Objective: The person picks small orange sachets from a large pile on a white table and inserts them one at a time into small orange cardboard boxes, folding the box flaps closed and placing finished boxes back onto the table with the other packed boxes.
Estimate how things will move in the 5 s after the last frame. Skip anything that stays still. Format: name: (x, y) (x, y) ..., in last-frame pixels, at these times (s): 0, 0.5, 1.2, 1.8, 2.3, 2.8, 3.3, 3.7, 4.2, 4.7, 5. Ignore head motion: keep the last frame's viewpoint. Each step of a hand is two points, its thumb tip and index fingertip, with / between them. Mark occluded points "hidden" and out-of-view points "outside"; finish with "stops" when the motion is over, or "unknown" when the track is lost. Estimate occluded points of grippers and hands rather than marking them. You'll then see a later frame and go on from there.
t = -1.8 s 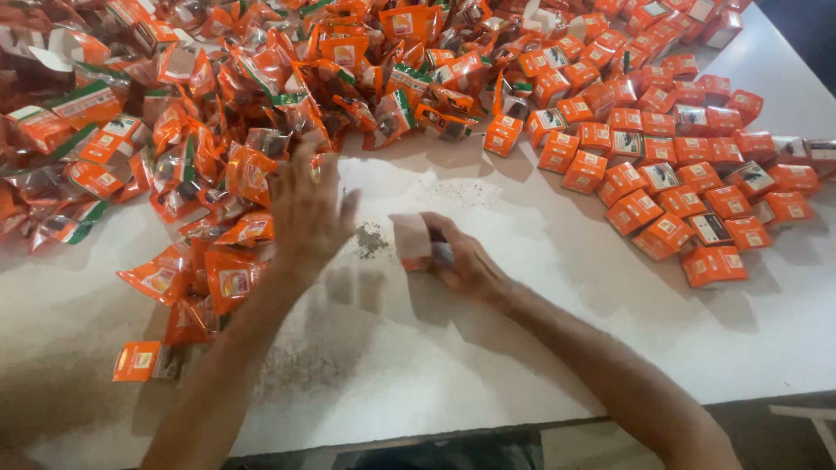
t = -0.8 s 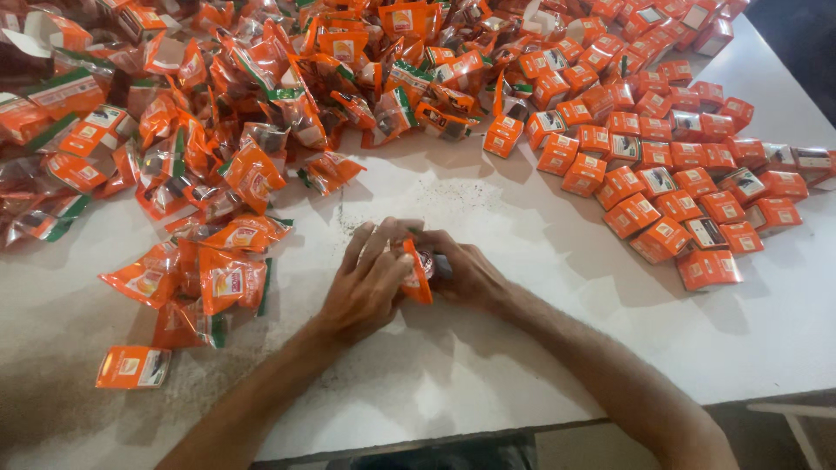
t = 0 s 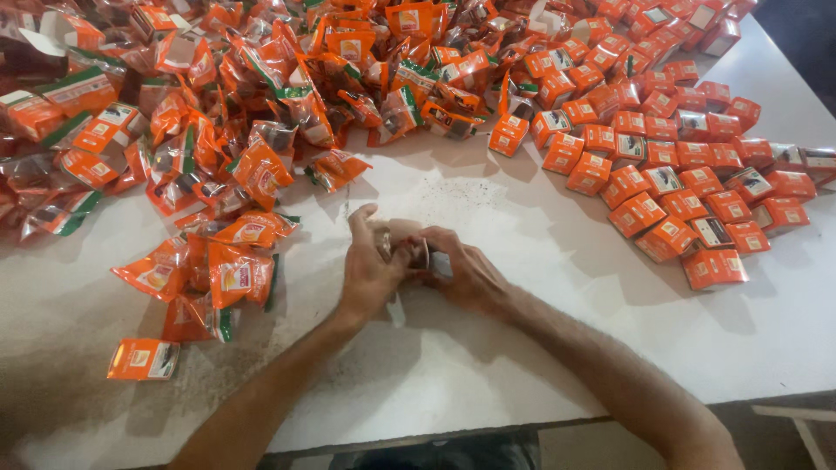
small orange cardboard box: (421, 256) (407, 249) (422, 258) (421, 255) (532, 158) (538, 162) stops
bunch of orange sachets: (212, 274) (212, 274) (212, 274) (212, 274) (212, 274) (208, 271) (280, 195) (279, 214) stops
left hand: (405, 245)/(389, 224) (388, 249)/(399, 242) (414, 277)/(413, 250) (407, 280)/(418, 263) (404, 267)/(403, 234) (242, 331)/(150, 281) (265, 194)/(228, 164) (135, 130)/(56, 90) (95, 125)/(37, 108) (123, 123)/(75, 131) (137, 131)/(89, 144)
right hand: (419, 279)/(426, 232) (421, 277)/(407, 243) (426, 278)/(431, 241) (421, 277)/(428, 233) (506, 188)/(526, 142) (455, 224)/(457, 185) (457, 222)/(460, 181) (460, 224)/(463, 186) (462, 231)/(464, 194) stops

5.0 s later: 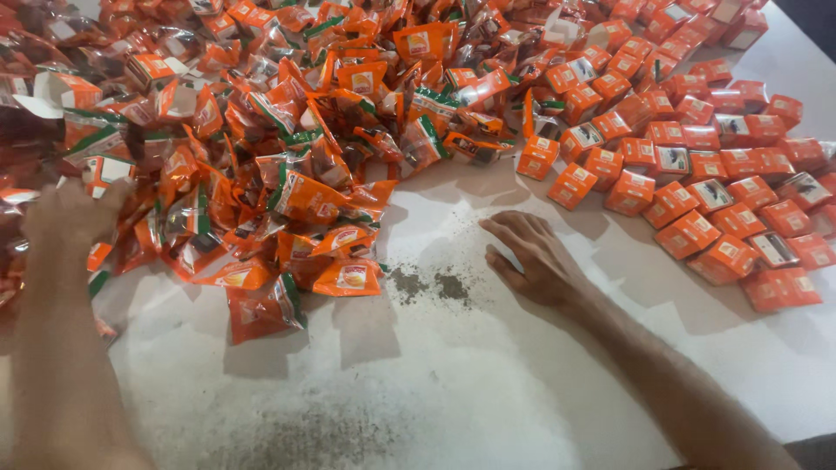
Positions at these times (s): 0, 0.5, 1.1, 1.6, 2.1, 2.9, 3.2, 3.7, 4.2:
small orange cardboard box: hidden (367, 139) (413, 135) (502, 201) (483, 219) (454, 284) (457, 303) (460, 292) (460, 283)
small orange cardboard box: hidden (414, 153) (503, 174) stops
orange sachet: hidden hidden hidden hidden hidden (372, 285) (436, 281) (449, 325) (469, 308)
left hand: (139, 181)/(90, 198) (385, 171)/(348, 125) (449, 136)/(418, 136) (529, 181)/(516, 164) (370, 137)/(365, 134) (368, 309)/(375, 277) (418, 323)/(428, 280) (459, 341)/(451, 343) (465, 323)/(464, 290)
right hand: (489, 255)/(485, 223) (478, 251)/(473, 219) (466, 249)/(468, 204) (488, 220)/(512, 174) (477, 246)/(510, 211) (456, 319)/(461, 258) (456, 333)/(448, 258) (456, 317)/(456, 275) (462, 334)/(460, 279)

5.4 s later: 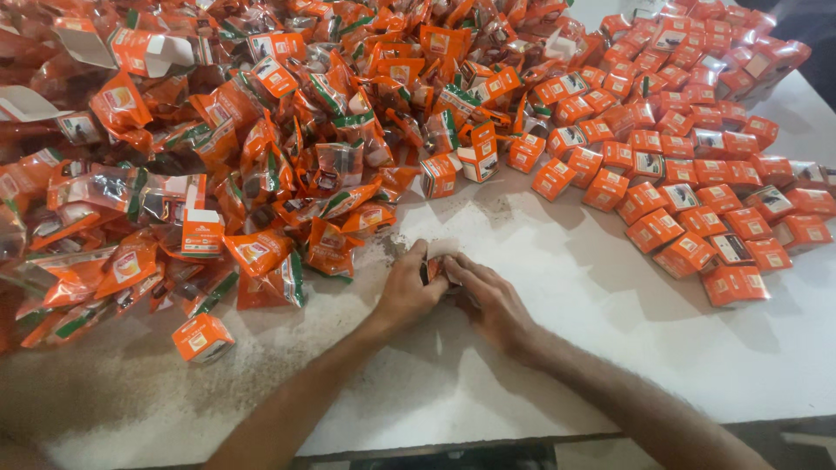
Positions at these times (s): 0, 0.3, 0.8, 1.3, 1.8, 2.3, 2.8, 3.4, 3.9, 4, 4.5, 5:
small orange cardboard box: (440, 268) (442, 271) (453, 280) (453, 278) (461, 254) (537, 194) stops
small orange cardboard box: (439, 175) (439, 175) (439, 175) (439, 175) (439, 175) (468, 196) (463, 264) (481, 271) (479, 265) (480, 273) (466, 270) (448, 272)
orange sachet: hidden hidden hidden hidden hidden hidden (363, 214) (461, 273) (456, 264) hidden hidden hidden
left hand: (443, 274)/(432, 260) (436, 266)/(442, 261) (447, 294)/(454, 272) (442, 289)/(439, 284) (442, 293)/(450, 273) (461, 214)/(450, 179) (395, 255)/(398, 212) (449, 286)/(456, 267) (463, 273)/(460, 257) (463, 267)/(464, 258) (448, 253)/(443, 252) (445, 260)/(442, 258)
right hand: (456, 300)/(448, 259) (461, 304)/(445, 273) (465, 296)/(470, 259) (460, 302)/(466, 261) (462, 267)/(471, 220) (478, 250)/(479, 216) (458, 289)/(459, 243) (465, 297)/(460, 260) (460, 293)/(463, 249) (461, 292)/(460, 252) (456, 293)/(463, 251) (462, 294)/(451, 272)

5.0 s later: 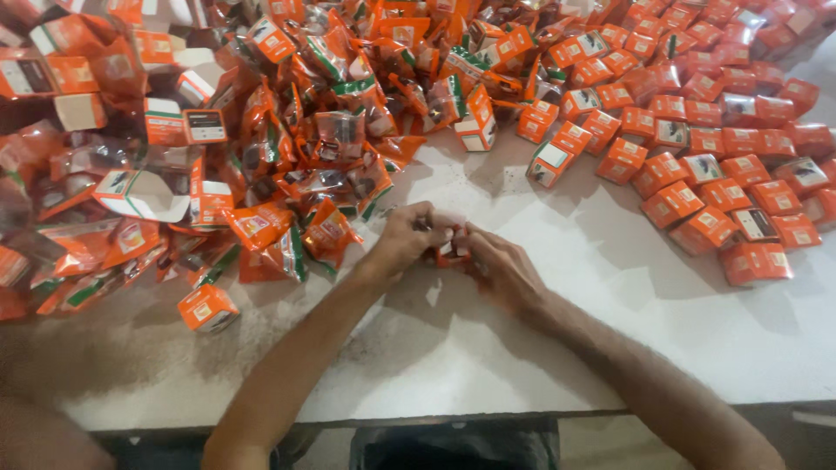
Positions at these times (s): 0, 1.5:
small orange cardboard box: (451, 245) (603, 147)
left hand: (451, 233)/(447, 231) (444, 258)/(442, 231)
right hand: (466, 268)/(456, 246) (578, 160)/(615, 120)

